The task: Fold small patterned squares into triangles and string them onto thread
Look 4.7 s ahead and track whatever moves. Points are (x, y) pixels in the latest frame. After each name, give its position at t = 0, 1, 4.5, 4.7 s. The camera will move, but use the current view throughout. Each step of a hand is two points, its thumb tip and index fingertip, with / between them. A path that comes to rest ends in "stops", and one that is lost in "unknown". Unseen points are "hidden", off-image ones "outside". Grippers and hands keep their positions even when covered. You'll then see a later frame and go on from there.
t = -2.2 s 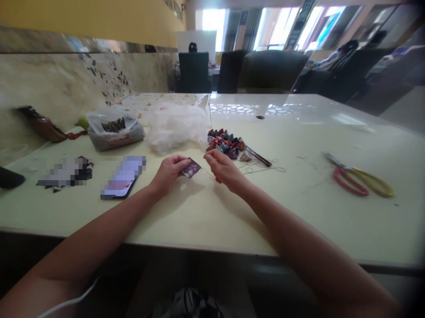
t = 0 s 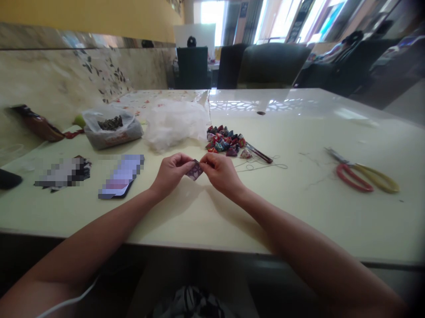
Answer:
purple patterned fabric square: (195, 170) (192, 170) (202, 163) (201, 162)
needle with dark thread: (200, 163) (197, 163) (209, 155) (207, 153)
right hand: (202, 164)/(203, 170) (198, 164)/(197, 165) (207, 156)/(208, 158) (206, 156)/(208, 158)

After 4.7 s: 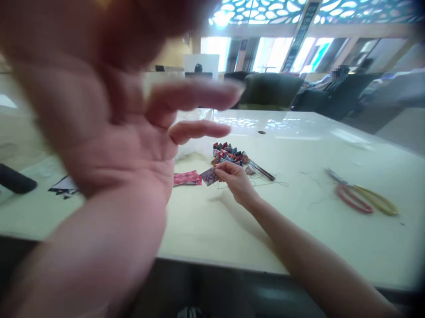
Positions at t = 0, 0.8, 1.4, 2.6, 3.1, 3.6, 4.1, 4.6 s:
purple patterned fabric square: (210, 177) (206, 182) (203, 186) (199, 178) (197, 178) (198, 181) (199, 183) (200, 185)
needle with dark thread: (216, 169) (211, 174) (210, 178) (215, 168) (257, 164) (253, 154) (242, 158) (240, 159)
right hand: (215, 171)/(216, 173) (210, 174)/(213, 178) (211, 175)/(214, 179) (216, 168)/(215, 168) (258, 152)/(267, 155) (257, 152)/(255, 155) (242, 157)/(246, 160) unknown

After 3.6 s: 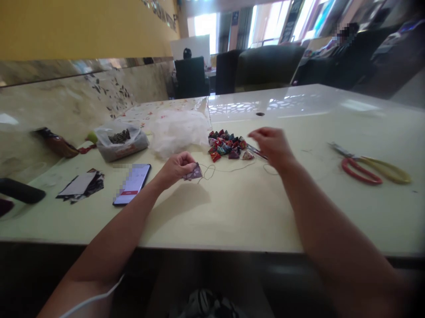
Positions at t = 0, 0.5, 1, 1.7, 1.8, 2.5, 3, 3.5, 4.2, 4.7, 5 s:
needle with dark thread: (248, 138) (236, 144) (234, 144) (231, 146) (231, 145) (205, 163) (205, 165) stops
right hand: (252, 135)/(251, 138) (237, 143)/(241, 145) unknown

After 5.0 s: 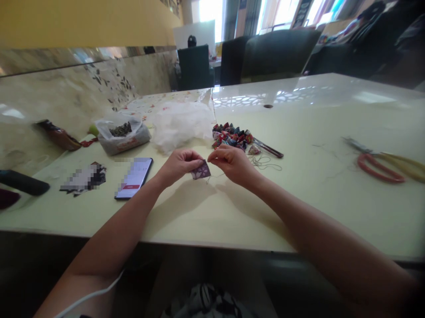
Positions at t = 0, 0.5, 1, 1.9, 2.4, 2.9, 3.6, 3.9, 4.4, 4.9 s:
purple patterned fabric square: (201, 170) (200, 173) (199, 175) (201, 175) (204, 174) (208, 176) (209, 174) (198, 168) (180, 154) (193, 159)
needle with dark thread: (208, 161) (207, 163) (206, 165) (207, 166) (204, 164) (207, 164) (204, 162) (228, 151) (350, 124) (210, 155)
left hand: (206, 163)/(203, 163) (205, 165)/(203, 164) (204, 167)/(203, 166) (207, 167)/(204, 167) (210, 166)/(206, 167) (212, 167)/(209, 170) (208, 170)/(206, 171) (197, 162)/(198, 162) (177, 149)/(178, 150) (190, 154)/(190, 153)
right hand: (212, 160)/(208, 164) (210, 162)/(206, 166) (211, 164)/(208, 169) (209, 166)/(208, 168) (207, 164)/(210, 167) (210, 164)/(211, 167) (207, 162)/(207, 167) (234, 132)/(240, 135) (377, 128)/(381, 121) (210, 155)/(212, 157)

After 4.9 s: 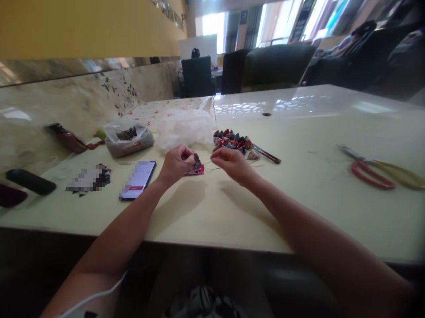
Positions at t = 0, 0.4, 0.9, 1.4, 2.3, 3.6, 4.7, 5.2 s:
purple patterned fabric square: (195, 163) (200, 166) (191, 161) (197, 165) (196, 166) (205, 175) (202, 167) (201, 167)
left hand: (192, 157)/(192, 157) (198, 161)/(196, 160) (188, 156)/(188, 155) (195, 160)/(195, 160) (197, 161)/(195, 161) (208, 169)/(203, 168) (206, 161)/(203, 161) (205, 160)/(201, 160)

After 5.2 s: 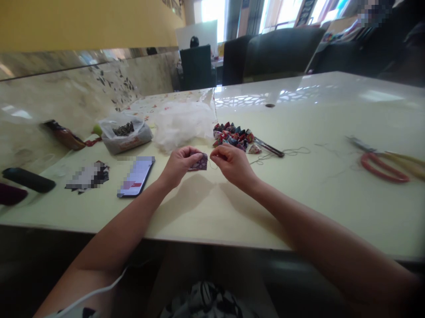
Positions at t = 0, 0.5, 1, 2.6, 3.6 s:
purple patterned fabric square: (199, 163) (199, 162) (199, 162) (205, 169) (179, 150)
needle with dark thread: (210, 157) (210, 157) (210, 157) (207, 158) (346, 121)
left hand: (204, 155)/(200, 155) (205, 156)/(201, 156) (205, 156)/(201, 156) (211, 161)/(206, 161) (178, 147)/(178, 147)
right hand: (213, 157)/(213, 162) (213, 157)/(213, 163) (213, 156)/(212, 161) (209, 159)/(207, 161) (303, 99)/(306, 105)

